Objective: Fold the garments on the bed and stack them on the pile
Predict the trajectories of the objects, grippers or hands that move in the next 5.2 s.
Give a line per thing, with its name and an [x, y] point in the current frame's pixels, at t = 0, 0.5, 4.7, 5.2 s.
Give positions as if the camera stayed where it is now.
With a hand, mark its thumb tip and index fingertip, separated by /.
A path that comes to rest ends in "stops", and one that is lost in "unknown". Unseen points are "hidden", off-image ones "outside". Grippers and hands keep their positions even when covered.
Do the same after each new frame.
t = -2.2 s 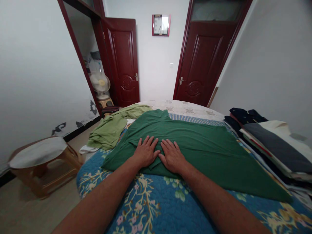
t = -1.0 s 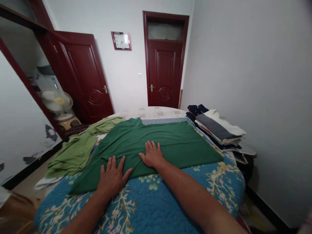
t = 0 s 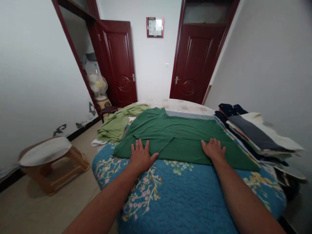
left hand: [158, 153]/[147, 141] [158, 154]/[147, 142] [142, 127]/[143, 126] [138, 126]/[137, 123]

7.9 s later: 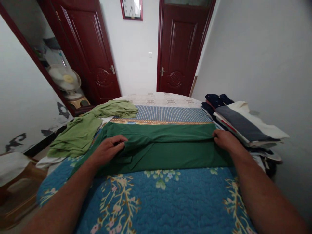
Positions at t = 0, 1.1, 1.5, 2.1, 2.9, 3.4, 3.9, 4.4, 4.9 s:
right hand: [217, 137]/[214, 138] [204, 133]/[204, 132] [193, 135]/[196, 131] [201, 134]/[205, 132] [144, 134]/[142, 130] [143, 133]/[145, 128] [165, 131]/[169, 125] [201, 128]/[205, 125] [207, 128]/[209, 124]

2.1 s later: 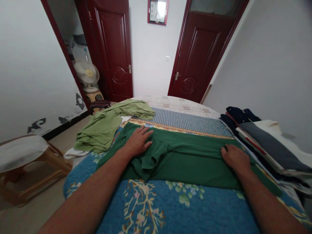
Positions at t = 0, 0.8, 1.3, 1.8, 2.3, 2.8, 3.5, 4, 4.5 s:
left hand: [152, 143]/[153, 132] [156, 143]/[156, 135] [158, 138]/[156, 130] [147, 133]/[140, 125] [146, 133]/[137, 126] [149, 134]/[140, 127] [153, 152]/[152, 151] [152, 162]/[152, 155] [150, 183]/[152, 163]
right hand: [222, 148]/[225, 146] [163, 139]/[161, 134] [162, 137]/[164, 132] [185, 139]/[188, 133] [222, 142]/[226, 138] [230, 142]/[231, 139] [203, 150]/[199, 138] [167, 162]/[163, 161] [169, 157]/[168, 159]

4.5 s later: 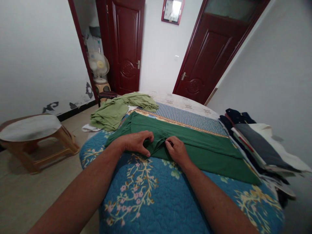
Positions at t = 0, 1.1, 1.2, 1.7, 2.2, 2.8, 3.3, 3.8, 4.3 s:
left hand: [148, 157]/[151, 144] [142, 155]/[142, 150] [139, 154]/[139, 154] [135, 145]/[148, 137] [152, 148]/[160, 143] [156, 133]/[149, 140] [161, 143]/[157, 143] [159, 142]/[158, 143] [138, 156]/[144, 152]
right hand: [166, 142]/[165, 144] [168, 149]/[164, 145] [167, 148]/[164, 147] [170, 142]/[169, 139] [171, 143]/[168, 139] [170, 142]/[167, 137] [161, 145]/[159, 141] [162, 145]/[159, 141] [164, 146]/[160, 143]

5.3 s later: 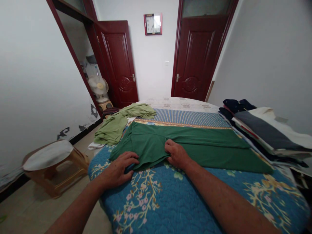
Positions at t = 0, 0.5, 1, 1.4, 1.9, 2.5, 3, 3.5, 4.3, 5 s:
left hand: [131, 171]/[140, 165] [136, 133]/[137, 136] [138, 134]/[139, 128] [136, 136]/[139, 132] [137, 133]/[138, 131] [159, 138]/[155, 131] [161, 137]/[152, 129] [161, 137]/[152, 129] [161, 138]/[152, 129] [149, 127]/[141, 124]
right hand: [169, 156]/[167, 155] [164, 142]/[163, 142] [167, 134]/[166, 128] [166, 137]/[166, 132] [166, 138]/[165, 132] [167, 137]/[166, 137] [168, 136]/[166, 132] [171, 135]/[176, 130] [225, 138]/[234, 138] [228, 140]/[235, 140]

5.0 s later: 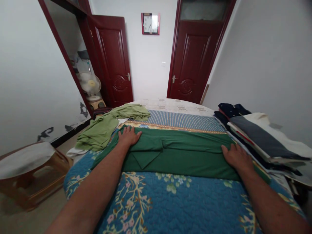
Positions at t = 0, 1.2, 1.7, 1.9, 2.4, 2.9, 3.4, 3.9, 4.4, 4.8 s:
dark green T-shirt: [171, 151] [171, 151] [171, 151] [171, 151] [170, 150] [170, 150] [171, 150] [171, 150] [162, 150] [153, 149]
left hand: [141, 131]/[133, 127] [139, 129]/[132, 126] [159, 138]/[156, 129] [168, 151]/[167, 140] [160, 142]/[158, 132] [155, 144]/[155, 140] stops
right hand: [224, 146]/[230, 146] [212, 137]/[217, 134] [223, 137]/[224, 138] [225, 140]/[226, 140] [247, 149]/[246, 153] [242, 147]/[242, 152] [237, 145]/[232, 148] [237, 150]/[234, 150] [225, 139]/[222, 138] [183, 146]/[183, 143]

